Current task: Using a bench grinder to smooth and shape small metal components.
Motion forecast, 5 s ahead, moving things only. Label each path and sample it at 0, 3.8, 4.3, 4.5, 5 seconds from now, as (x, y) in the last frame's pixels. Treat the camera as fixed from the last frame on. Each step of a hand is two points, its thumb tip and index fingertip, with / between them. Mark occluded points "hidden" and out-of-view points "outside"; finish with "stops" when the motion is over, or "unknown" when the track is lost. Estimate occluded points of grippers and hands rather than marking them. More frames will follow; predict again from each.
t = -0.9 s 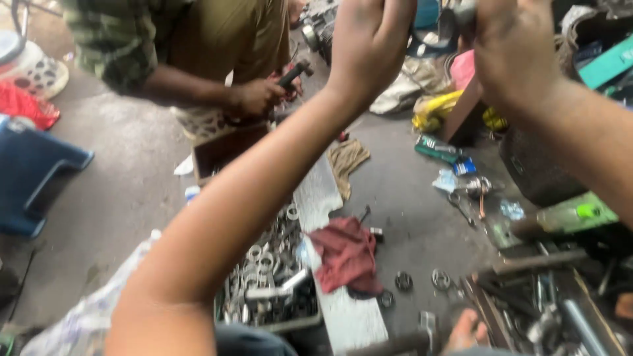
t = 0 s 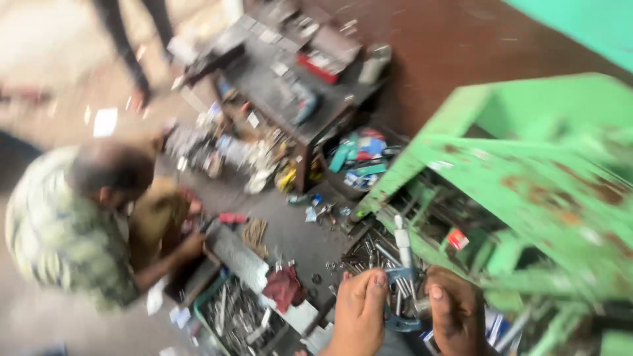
blue-framed micrometer: (400, 292) outside stops
dark worn steel pin: (423, 307) outside stops
teal and black carton: (298, 199) hidden outside outside outside
left hand: (380, 275)/(382, 296) outside unknown

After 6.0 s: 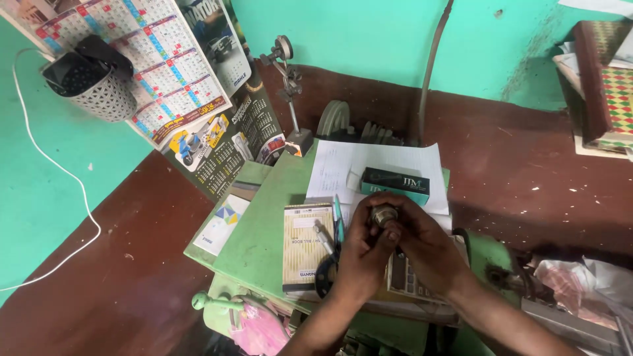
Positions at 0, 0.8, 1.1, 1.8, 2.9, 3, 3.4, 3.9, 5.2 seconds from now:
shiny steel pin: (384, 215) (393, 235) (395, 239) (378, 267) (375, 270) (374, 257) (369, 295) outside (341, 307)
steel connecting rod: (378, 227) hidden hidden hidden (412, 276) (408, 270) (376, 308) (368, 303) hidden
left hand: (396, 232)/(389, 199) (404, 241)/(394, 218) (407, 246)/(394, 229) (409, 270)/(384, 243) (393, 274)/(387, 255) (397, 266)/(388, 257) (398, 319)/(378, 244) (411, 337)/(395, 269) (369, 276)/(351, 265)
right hand: (386, 228)/(372, 206) (401, 251)/(388, 231) (402, 257)/(393, 231) (406, 281)/(390, 265) (430, 265)/(409, 245) (434, 250)/(408, 233) (397, 304)/(390, 254) (383, 328)/(370, 274) (379, 281)/(366, 284)

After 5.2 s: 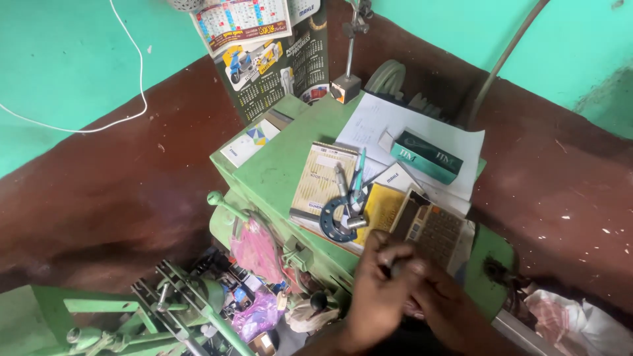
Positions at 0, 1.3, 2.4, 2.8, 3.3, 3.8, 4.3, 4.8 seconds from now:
blue-framed micrometer: (335, 210) (335, 210) (324, 204) (327, 197) (331, 191) (298, 189) (284, 197) (329, 201)
dark worn steel pin: (357, 222) (357, 222) (353, 226) (365, 235) (368, 229) (363, 225) (359, 221) (359, 221)
shiny steel pin: (396, 267) (344, 195) (342, 145) (342, 145) (342, 145) (342, 145) (349, 177) (385, 219)
steel connecting rod: hidden (357, 212) (400, 224) stops
left hand: (411, 261)/(396, 246) (371, 233)/(353, 198) (336, 240)/(337, 229) (338, 241)/(341, 226) (341, 244)/(338, 231) (317, 238)/(317, 226) (299, 236)/(301, 227) (328, 244)/(332, 235)
right hand: (413, 273)/(399, 271) (371, 222)/(367, 216) (369, 256)/(366, 227) (377, 239)/(375, 240) (380, 214)/(390, 238) (353, 225)/(366, 216) (368, 197)/(370, 187) (410, 257)/(400, 234)

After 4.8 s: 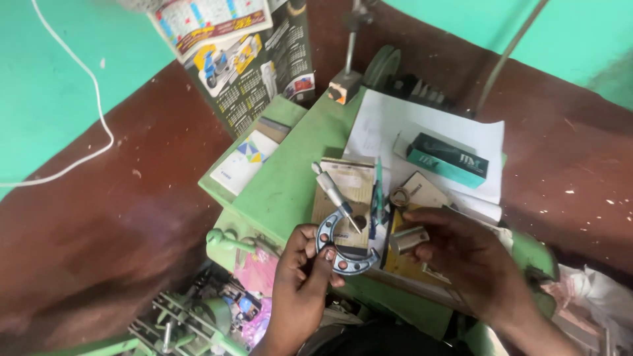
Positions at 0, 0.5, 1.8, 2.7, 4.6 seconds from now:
blue-framed micrometer: (333, 227) (354, 239) (419, 286) (387, 237) hidden
shiny steel pin: (408, 238) (430, 267) (479, 311) outside hidden
teal and black carton: (447, 159) (447, 159) (447, 159) (447, 159) (448, 104)
left hand: (329, 250)/(332, 238) (349, 261)/(349, 243) (392, 299)/(390, 278) (391, 240)/(391, 243) (437, 113)/(452, 78)
right hand: (423, 250)/(409, 225) (438, 274)/(427, 251) (461, 278)/(437, 284) outside unknown

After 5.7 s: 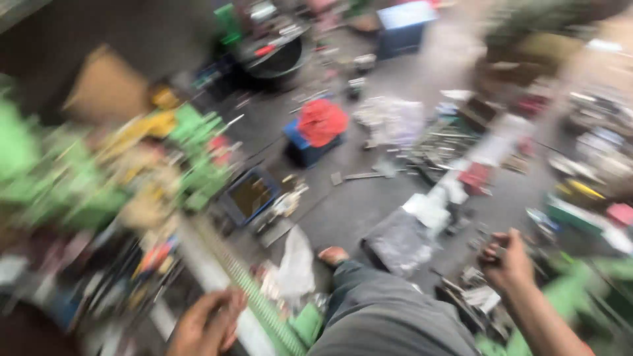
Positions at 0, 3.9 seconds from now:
left hand: (233, 307)/(239, 297) outside
right hand: (510, 227)/(497, 235) (385, 232)/(385, 232)

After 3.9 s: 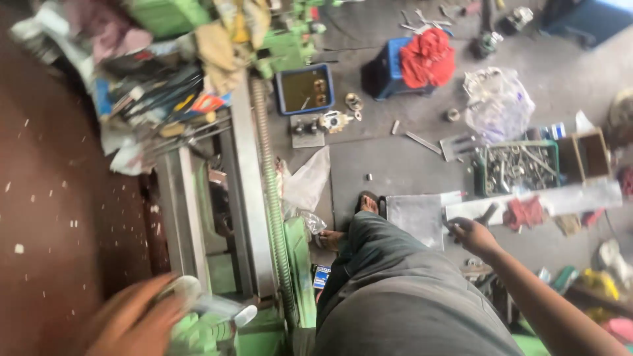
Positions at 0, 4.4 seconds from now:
right hand: (452, 225)/(448, 225) outside

